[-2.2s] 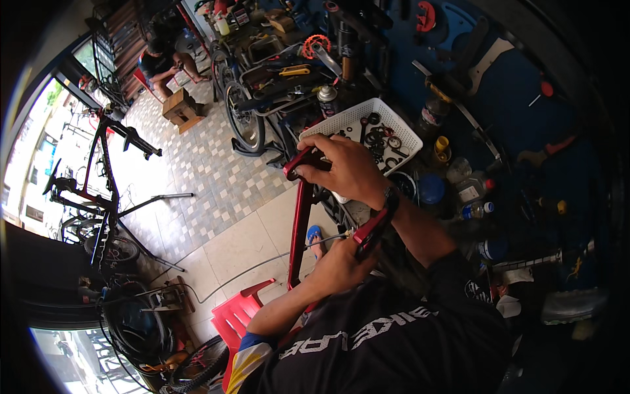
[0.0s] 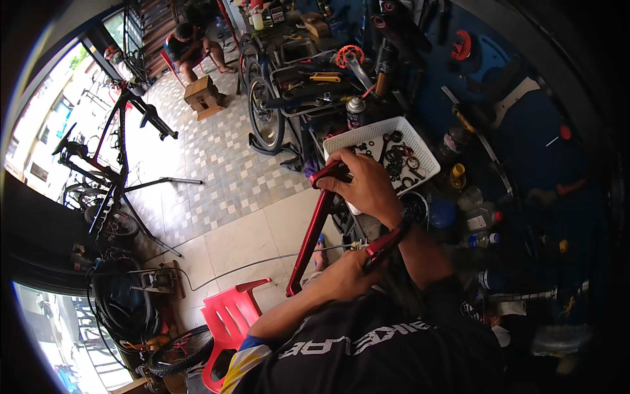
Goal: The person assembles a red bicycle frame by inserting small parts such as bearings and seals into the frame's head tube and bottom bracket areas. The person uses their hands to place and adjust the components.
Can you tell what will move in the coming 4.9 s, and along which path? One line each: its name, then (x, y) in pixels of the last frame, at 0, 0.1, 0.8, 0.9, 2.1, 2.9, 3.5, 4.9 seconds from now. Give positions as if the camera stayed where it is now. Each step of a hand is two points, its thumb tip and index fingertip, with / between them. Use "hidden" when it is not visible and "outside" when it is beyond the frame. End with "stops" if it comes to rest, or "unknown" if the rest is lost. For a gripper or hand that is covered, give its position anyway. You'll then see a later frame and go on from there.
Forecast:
red bicycle rear frame stays: (319, 219) (320, 218) (331, 227) (332, 226) (245, 214) (260, 203) (273, 200) (277, 195)
black link arm with red-ringed ends: hidden hidden hidden hidden (364, 183) (364, 183) (360, 182) (368, 168)
left hand: (385, 271)/(385, 262) (385, 270)/(383, 264) (380, 285)/(376, 271) (378, 282)/(372, 270) (257, 200)/(255, 197) (273, 195)/(273, 196) (280, 183)/(272, 177) (283, 179)/(270, 172)
right hand: (319, 187)/(334, 162) (322, 186)/(335, 164) (336, 196)/(335, 180) (335, 194)/(335, 177) (396, 160)/(394, 147) (400, 142)/(399, 141) (368, 193)/(369, 182) (348, 195)/(339, 184)

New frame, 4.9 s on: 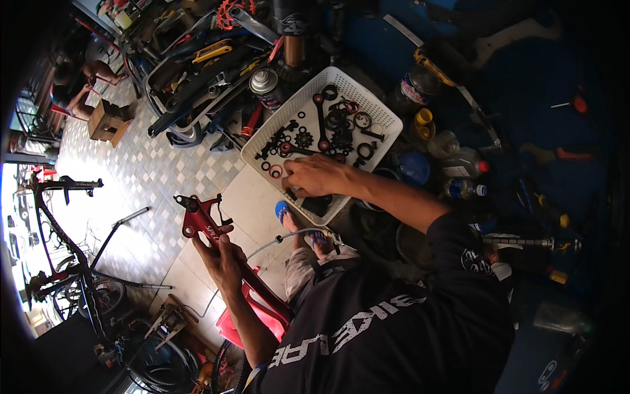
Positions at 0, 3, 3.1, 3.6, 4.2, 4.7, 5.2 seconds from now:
red bicycle rear frame stays: (224, 250) (286, 291) (286, 292) (278, 294) (277, 291) stops
left hand: (220, 232)/(201, 223) (316, 295)/(294, 270) (316, 288)/(293, 268) (314, 287)/(293, 272) stops
right hand: (299, 194)/(284, 185) (320, 292)/(301, 282) (327, 279)/(306, 262) (316, 282)/(299, 257) (312, 278)/(300, 258) (314, 282)/(301, 262) (363, 228)/(369, 189)

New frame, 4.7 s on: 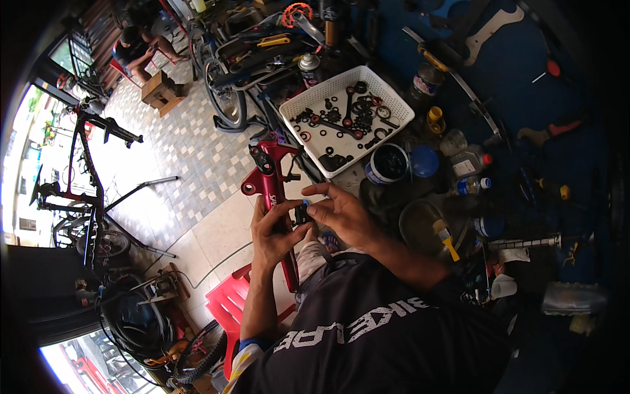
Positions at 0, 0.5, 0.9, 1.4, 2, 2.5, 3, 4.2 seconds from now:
red bicycle rear frame stays: (279, 217) (280, 215) (274, 212) (271, 206) stops
right hand: (311, 210)/(304, 195) (366, 187)/(378, 157) (378, 192)/(392, 164) (383, 180)/(382, 159) (329, 216)/(310, 215) (328, 215)/(307, 215) (338, 200)/(313, 213) (327, 184)/(296, 209)

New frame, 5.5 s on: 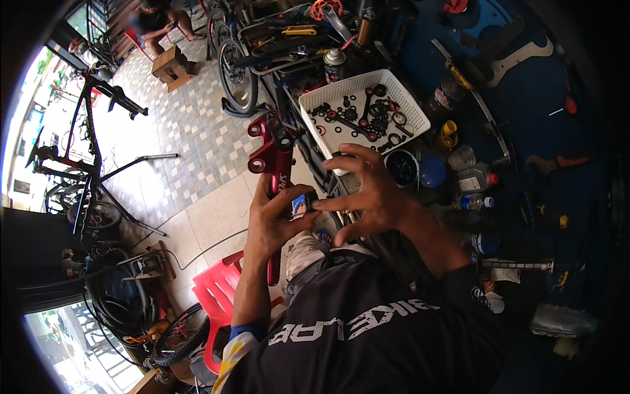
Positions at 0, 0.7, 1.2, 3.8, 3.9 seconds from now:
red bicycle rear frame stays: (279, 195) (284, 193) (287, 197) (293, 207) (290, 209)
small black pivot spacers: (309, 202) (317, 202) (330, 212) hidden hidden
left hand: (309, 215)/(307, 189) (317, 213)/(313, 187) (326, 224)/(326, 199) (324, 238)/(320, 212) (307, 238)/(296, 211)
right hand: (336, 242)/(328, 203) (356, 162)/(306, 192) (369, 176)/(345, 161) (312, 157)/(310, 143) (327, 148)/(324, 129)

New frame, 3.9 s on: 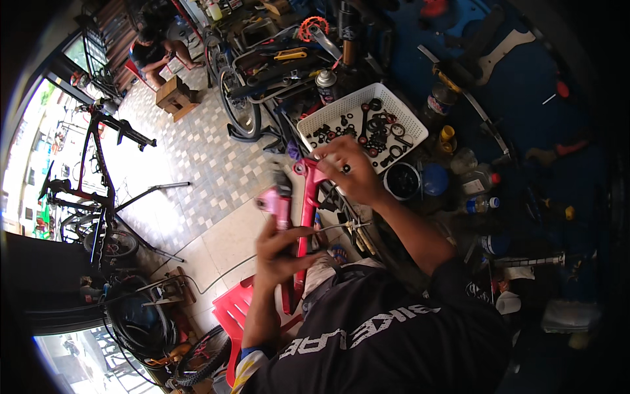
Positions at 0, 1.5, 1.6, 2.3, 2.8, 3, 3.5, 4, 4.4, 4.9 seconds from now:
red bicycle rear frame stays: (294, 229) (249, 256) (250, 255) (259, 273) (248, 248) (247, 238) (249, 228) (250, 235) (249, 244) (249, 246)
black link arm with red-ringed ends: (349, 142) (349, 142) (349, 142) (343, 139) (384, 138) (400, 138) stops
small black washers: hidden hidden hidden (338, 147) (338, 147) (338, 147) (338, 141) (346, 118) (350, 114) (355, 110)
left hand: (313, 255)/(300, 231) (212, 214)/(223, 202) (214, 220)/(223, 207) (240, 235)/(251, 223) (239, 212)/(243, 197) (239, 201)/(244, 187) (240, 195)/(249, 181) (240, 200)/(247, 188) (237, 208)/(243, 196) (236, 210)/(244, 197)
right hand: (324, 168)/(321, 150) (278, 288)/(265, 258) (294, 286)/(273, 258) (347, 145)/(351, 137) (361, 127)/(367, 120) (340, 155)/(343, 145) (339, 146)/(335, 134) (353, 119)/(345, 122) (342, 149)/(338, 146) (333, 140)/(330, 135)

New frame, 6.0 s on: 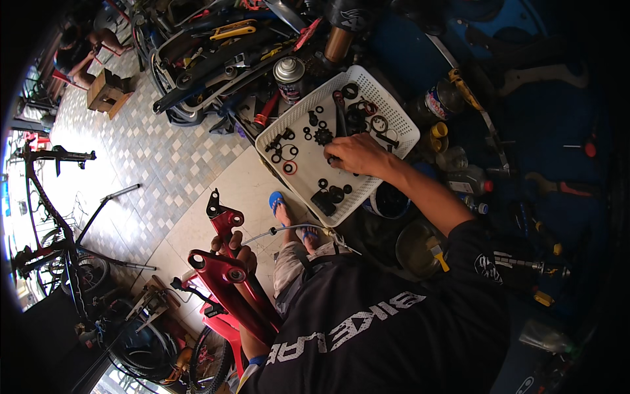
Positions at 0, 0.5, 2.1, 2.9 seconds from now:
red bicycle rear frame stays: (237, 298) (240, 300) (244, 310) (243, 307)
small black washers: (332, 160) (358, 129) hidden (316, 109)
left hand: (209, 257)/(213, 246) (209, 262)/(215, 249) (210, 280)/(215, 265) (209, 272)/(213, 257)
right hand: (335, 166)/(333, 155) (350, 130)/(348, 130) (331, 175)/(336, 165) (326, 107)/(317, 112)

